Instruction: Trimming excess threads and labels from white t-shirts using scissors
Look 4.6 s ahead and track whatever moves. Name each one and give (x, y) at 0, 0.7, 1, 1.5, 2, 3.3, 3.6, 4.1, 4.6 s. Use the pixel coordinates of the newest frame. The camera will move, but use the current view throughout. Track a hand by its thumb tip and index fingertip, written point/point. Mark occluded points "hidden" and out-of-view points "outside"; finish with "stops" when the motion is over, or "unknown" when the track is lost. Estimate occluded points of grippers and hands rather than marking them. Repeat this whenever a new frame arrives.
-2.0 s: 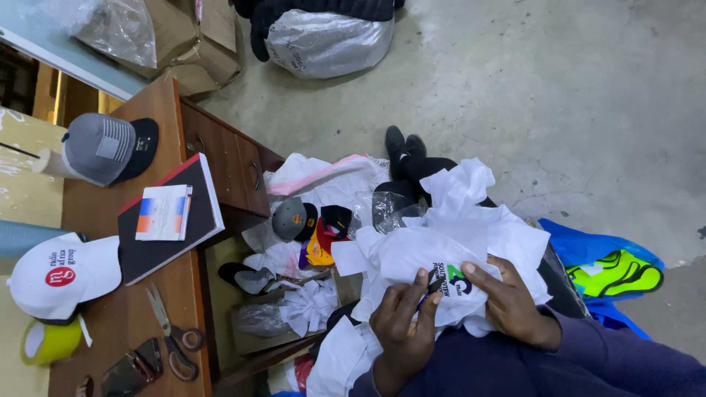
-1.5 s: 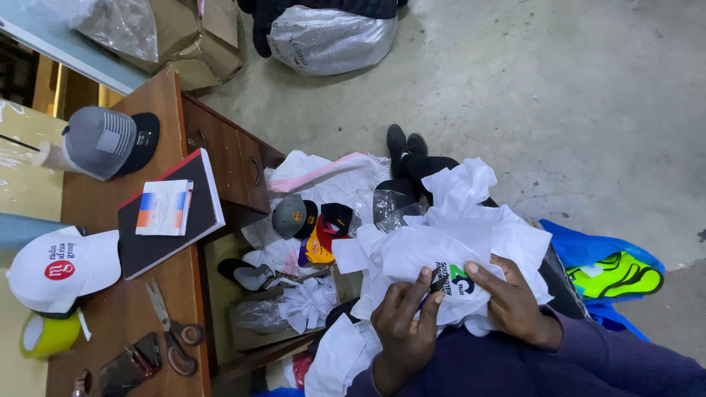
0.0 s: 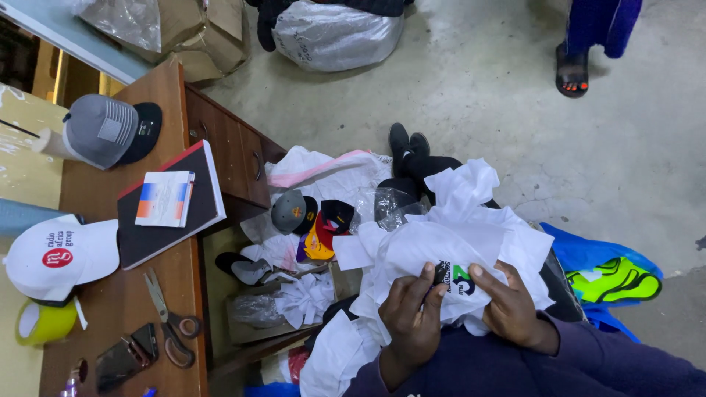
small purple thread snips: (425, 298) (416, 298) (423, 291) (424, 293) (389, 298) (449, 319) (436, 296) hidden hidden
left hand: (445, 286)/(431, 265) (441, 288)/(425, 263) (446, 280)/(437, 267) (440, 285)/(434, 276) (413, 296)/(409, 293) (464, 316)/(464, 273) (452, 297)/(432, 249) (447, 303)/(449, 277) (444, 301)/(451, 277)
right hand: (480, 275)/(465, 261) (479, 294)/(470, 269) (475, 298)/(454, 275) (475, 291)/(460, 270) (477, 283)/(477, 254) (491, 282)/(471, 250) (470, 265)/(458, 279) (467, 267)/(448, 269) (466, 266)/(453, 277)

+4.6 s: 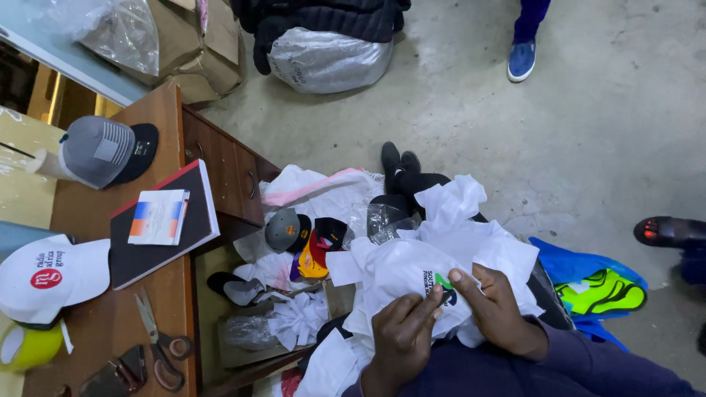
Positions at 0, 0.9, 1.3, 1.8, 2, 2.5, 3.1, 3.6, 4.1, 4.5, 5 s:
white t-shirt with green and black logo: (426, 278) (426, 278) (426, 278) (431, 290) (438, 275) (437, 274) (417, 311) (452, 291) (448, 295) (435, 300) (434, 303)
small purple thread snips: hidden hidden (423, 317) (275, 315) (182, 332) (170, 358) (157, 389) stops
left hand: (435, 311)/(441, 287) (440, 311)/(443, 285) (460, 346)/(444, 289) (292, 299)/(280, 274) (194, 328)/(163, 332) (149, 390)/(139, 386) (394, 303)/(371, 241) (438, 358)/(451, 351) (406, 298)/(398, 272) (408, 301)/(394, 269) (407, 311)/(370, 256)
right hand: (456, 276)/(444, 288) (457, 276)/(443, 287) (456, 273)/(444, 288) (469, 269)/(455, 270) (497, 272)/(482, 253) (502, 275)/(471, 244) (457, 317)/(448, 312) (461, 273)/(458, 259) (492, 284)/(462, 276) (454, 308)/(461, 263) (454, 282)/(462, 233)

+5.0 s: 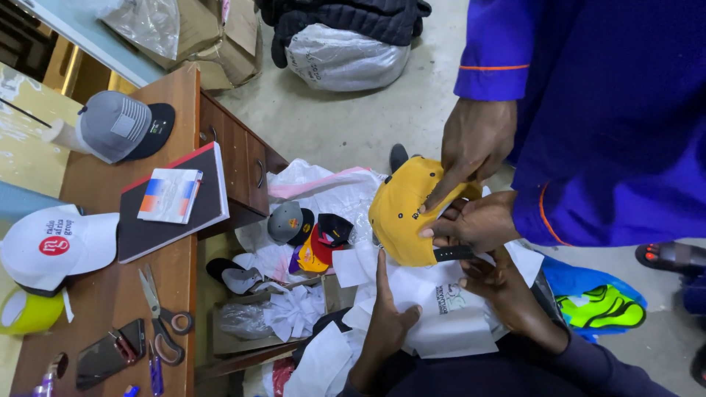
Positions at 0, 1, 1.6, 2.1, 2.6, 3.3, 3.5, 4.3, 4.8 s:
white t-shirt with green and black logo: (443, 307) (457, 319) (432, 321) (410, 322) (386, 299) (406, 281) (405, 290) (455, 274) (453, 250)
left hand: (417, 312)/(382, 254) (420, 338)/(418, 306) (384, 318)/(382, 298) (352, 296)/(359, 295) (333, 300)/(332, 295) (396, 313)/(391, 289) (360, 320)/(395, 285) (416, 334)/(416, 287) (301, 294)/(304, 292)
right hand: (465, 287)/(475, 238) (489, 305)/(469, 295) (459, 329)/(455, 292) (449, 324)/(437, 293) (457, 364)/(467, 362) (396, 363)/(387, 300) (411, 324)/(400, 304) (442, 289)/(443, 300) (463, 285)/(444, 253)

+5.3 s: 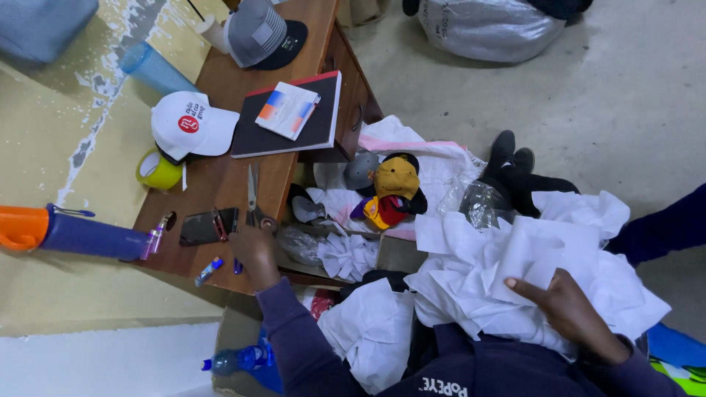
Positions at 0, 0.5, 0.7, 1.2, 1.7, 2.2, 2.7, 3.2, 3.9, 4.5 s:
white t-shirt with green and black logo: (546, 268) (579, 272) (601, 267) (625, 275) (620, 273) (629, 270) (610, 261) (600, 264) (575, 258) (580, 268)
large scissors with dark handles: (254, 210) (341, 228) (476, 296) (491, 316) (494, 321) (496, 318) (514, 294) (522, 297) (521, 300) (498, 303)
left hand: (264, 223)/(250, 234) (344, 264)/(352, 250) (458, 349)/(469, 307) (467, 359)/(467, 335) (467, 357)/(473, 336) (467, 355)/(471, 336) (496, 338)/(491, 313) (508, 337)/(497, 322) (490, 335)/(488, 311) (447, 333)/(455, 304)
right hand: (512, 286)/(536, 298) (570, 277)/(564, 279) (592, 276)/(587, 275) (639, 268)/(627, 262) (632, 268)/(620, 262) (645, 267)/(640, 247) (599, 277)/(592, 272) (584, 291)/(580, 291) (588, 297)/(588, 266) (621, 310)/(615, 283)

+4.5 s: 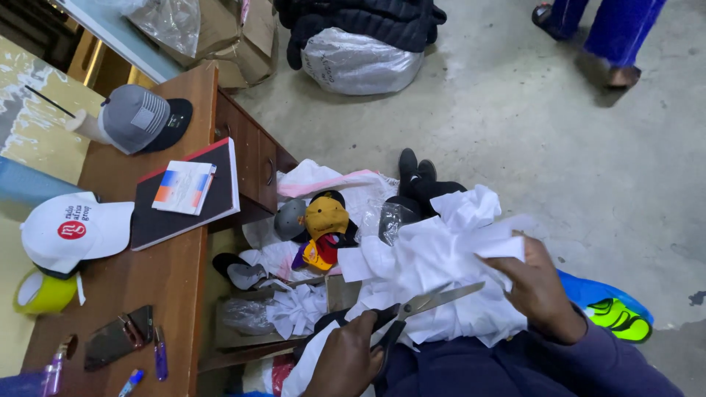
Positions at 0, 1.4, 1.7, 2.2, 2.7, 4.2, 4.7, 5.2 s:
white t-shirt with green and black logo: (458, 256) (467, 241) (460, 245) (449, 257) (444, 272) (482, 271) (474, 272) (468, 265)
large scissors with dark handles: (410, 309) (414, 296) (404, 291) (398, 301) (396, 309) (420, 322) (433, 315) (430, 303)
left hand: (376, 355)/(375, 324) (411, 345)/(401, 324) (401, 340)/(390, 323) (398, 346)/(388, 331) (398, 355)/(388, 343) (394, 358)/(393, 335) (420, 352)/(418, 333) (401, 348)/(401, 321)
right hand: (497, 280)/(483, 260) (460, 300)/(458, 279) (456, 305)/(451, 282) (454, 318)/(445, 301) (439, 374)/(432, 351) (502, 279)/(485, 268) (495, 304)/(485, 286) (496, 302)/(486, 293)

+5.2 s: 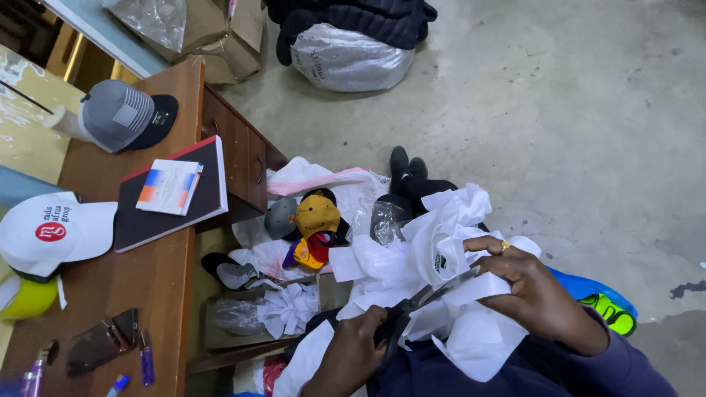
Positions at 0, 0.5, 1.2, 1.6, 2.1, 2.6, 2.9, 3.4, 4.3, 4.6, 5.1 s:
white t-shirt with green and black logo: (452, 265) (449, 269) (448, 277) (448, 277) (450, 272) (448, 270) (444, 274) (445, 257) (446, 285) (445, 284) (442, 280)
large scissors with dark handles: (415, 302) (412, 303) (403, 259) (430, 232) (426, 250) (425, 254) (418, 255) (456, 267) (404, 296) (403, 297) (386, 313)
left hand: (385, 347)/(386, 320) (382, 342)/(383, 313) (415, 298)/(399, 278) (438, 274)/(426, 259) (439, 295)/(431, 269) (438, 299)/(425, 278) (424, 292)/(415, 278) (431, 298)/(426, 281) (406, 340)/(397, 338) (407, 343)/(402, 337) (379, 359)/(375, 356)
right hand: (479, 302)/(469, 293) (471, 312)/(456, 293) (474, 295)/(466, 283) (455, 295)/(453, 283) (440, 297)/(446, 295) (452, 292)/(450, 290) (461, 306)/(465, 301) (447, 306)/(445, 297) (441, 239)/(438, 240) (436, 243)/(438, 243) (441, 235)/(441, 232)

